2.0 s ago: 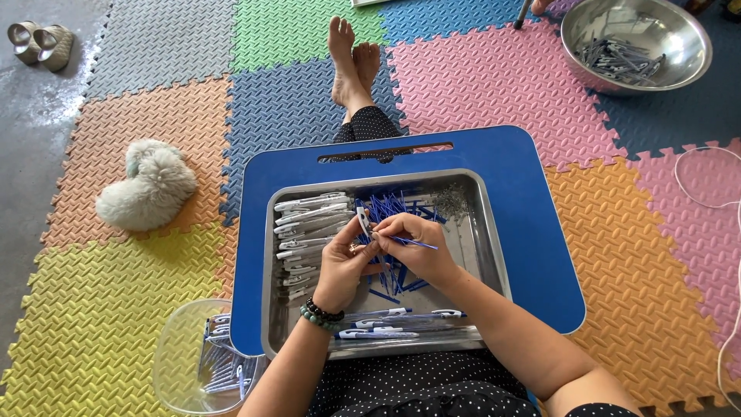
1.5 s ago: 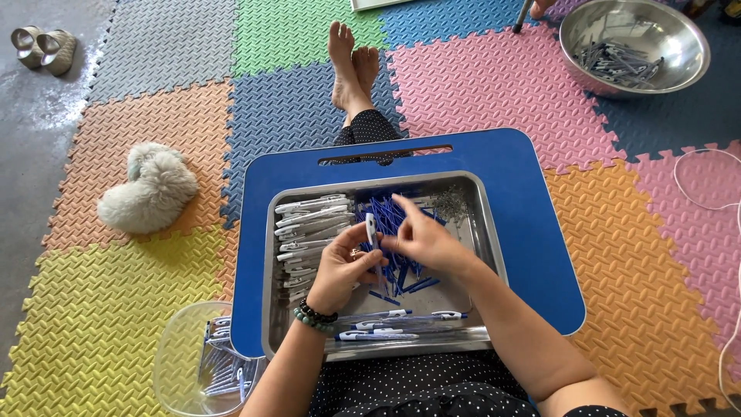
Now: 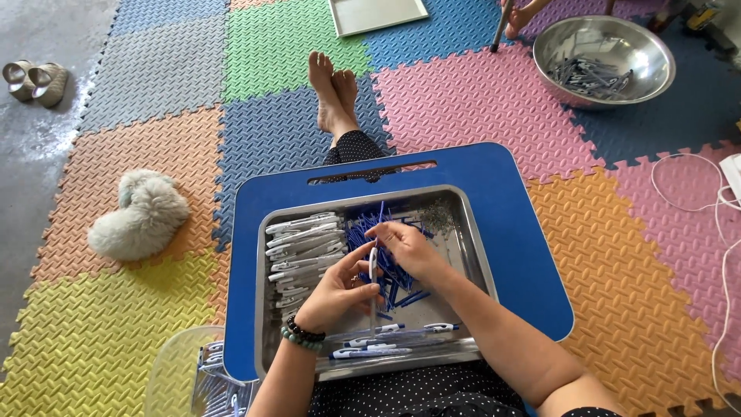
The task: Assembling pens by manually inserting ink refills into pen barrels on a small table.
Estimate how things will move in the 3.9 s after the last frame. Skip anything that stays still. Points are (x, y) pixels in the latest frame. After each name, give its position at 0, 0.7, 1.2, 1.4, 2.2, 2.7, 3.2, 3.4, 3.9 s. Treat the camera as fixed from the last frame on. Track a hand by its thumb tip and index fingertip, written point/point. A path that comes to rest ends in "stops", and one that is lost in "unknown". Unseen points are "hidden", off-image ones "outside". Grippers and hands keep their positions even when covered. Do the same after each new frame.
white and clear pen barrel: (373, 284) (346, 281) (329, 268) (310, 260) hidden hidden hidden hidden hidden
white and clear pen barrel: (370, 331) (370, 331) (370, 331) (370, 331) (368, 325) (379, 290) (366, 256) stops
thin blue ink refill: (380, 218) (384, 224) (393, 215) (438, 176) (450, 179) (434, 190) (407, 226) (405, 231) (398, 240)
left hand: (376, 286)/(372, 242) (348, 258)/(359, 261) (322, 252)/(336, 248) (289, 255)/(292, 248) (373, 332)/(374, 325) (377, 304)/(378, 294) (365, 256)/(365, 235) stops
right hand: (374, 226)/(369, 240) (379, 230)/(374, 241) (393, 215)/(384, 223) (423, 192)/(419, 200) (438, 196)/(437, 198) (426, 201)/(427, 203) (381, 233)/(383, 232) (379, 240)/(382, 235) (368, 249)/(373, 243)

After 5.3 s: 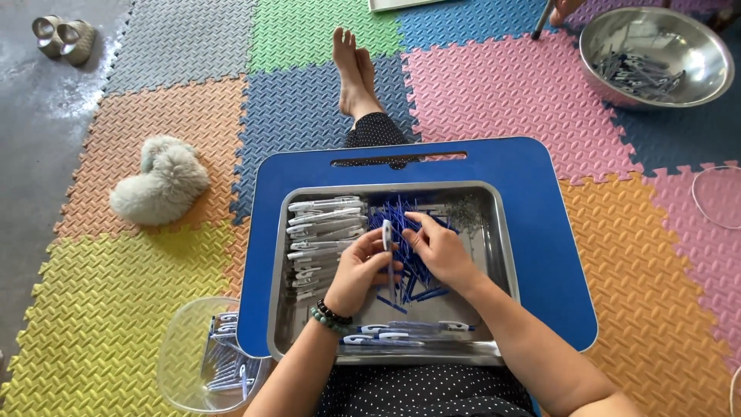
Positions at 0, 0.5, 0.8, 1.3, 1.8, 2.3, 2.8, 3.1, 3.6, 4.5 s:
white and clear pen barrel: (389, 255) (402, 264) (404, 286) (394, 275) (381, 269) (376, 272) (366, 271) (315, 246) (338, 254) hidden
thin blue ink refill: hidden hidden (424, 239) (419, 233) (413, 228) (408, 223) (415, 217) (471, 183) (490, 177) (497, 182)
left hand: (390, 254)/(388, 228) (403, 273)/(408, 244) (405, 291)/(415, 251) (390, 260)/(396, 233) (379, 249)/(386, 250) (375, 251)/(381, 247) (366, 249)/(373, 243) (307, 229)/(282, 199) (334, 269)/(343, 256) (401, 324)/(407, 317)
right hand: (405, 234)/(406, 220) (410, 219)/(413, 230) (457, 187)/(444, 191) (404, 222)/(387, 240) (401, 237)/(391, 235) (409, 221)/(399, 223) (425, 208)/(417, 211) (478, 180)/(470, 182) (489, 178)/(486, 179) (476, 189)/(478, 182)

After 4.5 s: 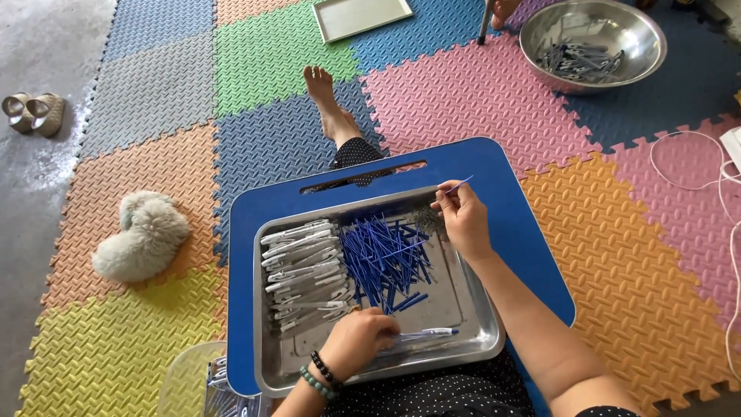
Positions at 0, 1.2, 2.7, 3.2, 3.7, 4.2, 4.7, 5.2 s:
white and clear pen barrel: (415, 335) (363, 268) (379, 282) (383, 289) (371, 294) (361, 293) (352, 305) (341, 298)
thin blue ink refill: (456, 188) (388, 243) hidden (402, 251) (392, 252) (383, 252) (374, 252) (387, 235)
left hand: (390, 339)/(396, 331) (367, 270)/(359, 245) (381, 286)/(380, 264) (384, 297)/(387, 270) (370, 281)/(368, 250) (356, 271)/(360, 271) (351, 278)/(357, 274) (338, 270)/(341, 260)
right hand: (438, 197)/(439, 190) (363, 260)/(367, 252) (373, 243)/(382, 251) (411, 206)/(398, 209) (372, 239)/(368, 241) (368, 258)/(365, 268) (374, 248)/(365, 255) (391, 224)/(385, 234)

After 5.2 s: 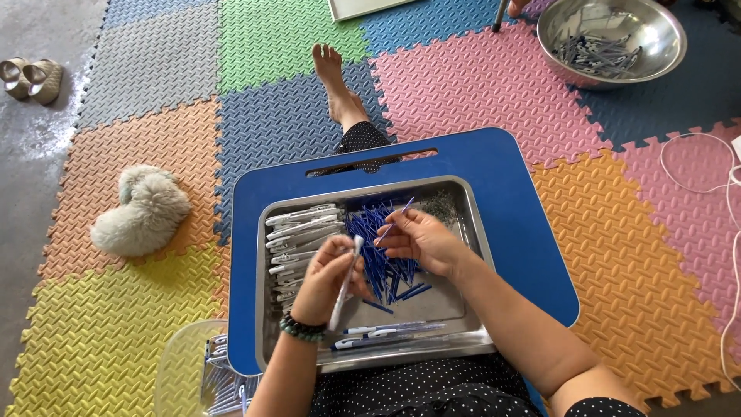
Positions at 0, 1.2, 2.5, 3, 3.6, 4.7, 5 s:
thin blue ink refill: (395, 220) (462, 179) (410, 218) (404, 234) (405, 236) (406, 214) (409, 220)
left hand: (344, 253)/(347, 243) (350, 301)/(346, 293) (362, 238)/(371, 225) (368, 255)/(364, 228) (374, 260)/(366, 227) (372, 257)/(360, 225) (371, 264)/(365, 231)
right hand: (400, 209)/(393, 219) (460, 177)/(452, 182) (380, 230)/(385, 227) (372, 248)/(378, 240) (374, 248)/(380, 241) (383, 241)/(388, 213) (380, 237)/(378, 224)

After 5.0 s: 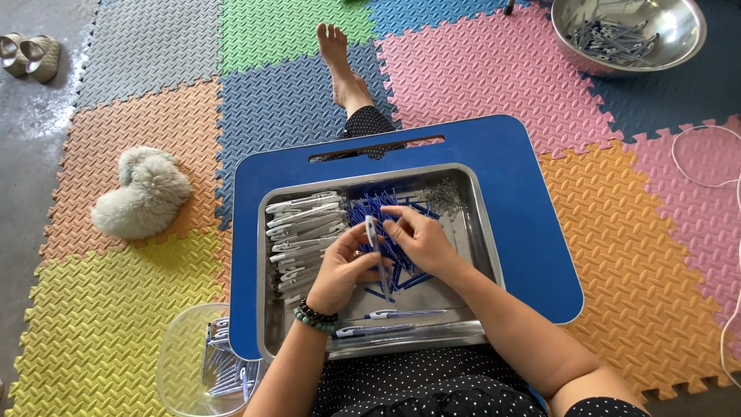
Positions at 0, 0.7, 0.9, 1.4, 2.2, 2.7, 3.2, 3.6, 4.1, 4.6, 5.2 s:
white and clear pen barrel: (376, 250) (391, 282) (387, 288) (385, 285) (358, 257) (350, 232) (332, 237) (319, 268) (322, 267) hidden hidden
thin blue ink refill: (415, 211) (420, 226) (420, 226) (420, 226) (391, 233) (386, 239) (405, 205) (432, 205) hidden hidden hidden
thin blue ink refill: hidden (419, 227) (415, 227) (400, 224) hidden hidden hidden hidden hidden hidden hidden
short blue pen plunger: hidden (442, 189) (434, 193) (438, 191) hidden hidden hidden (425, 186) hidden hidden (438, 183)
left hand: (376, 255)/(371, 221) (389, 293)/(402, 256) (386, 294)/(399, 243) (384, 291)/(393, 244) (360, 241)/(370, 245) (358, 239)/(364, 230) (337, 233)/(339, 225) (302, 279)/(311, 270) (318, 279)/(320, 267) (321, 273)/(323, 267) (380, 311)/(380, 302)
right hand: (386, 227)/(383, 213) (455, 174)/(443, 175) (449, 176)/(438, 176) (451, 176)/(441, 178) (391, 220)/(388, 235) (383, 233)/(376, 242) (405, 207)/(392, 214) (435, 209)/(441, 207) (446, 249)/(449, 245) (445, 255)/(448, 250) (441, 213)/(445, 214)

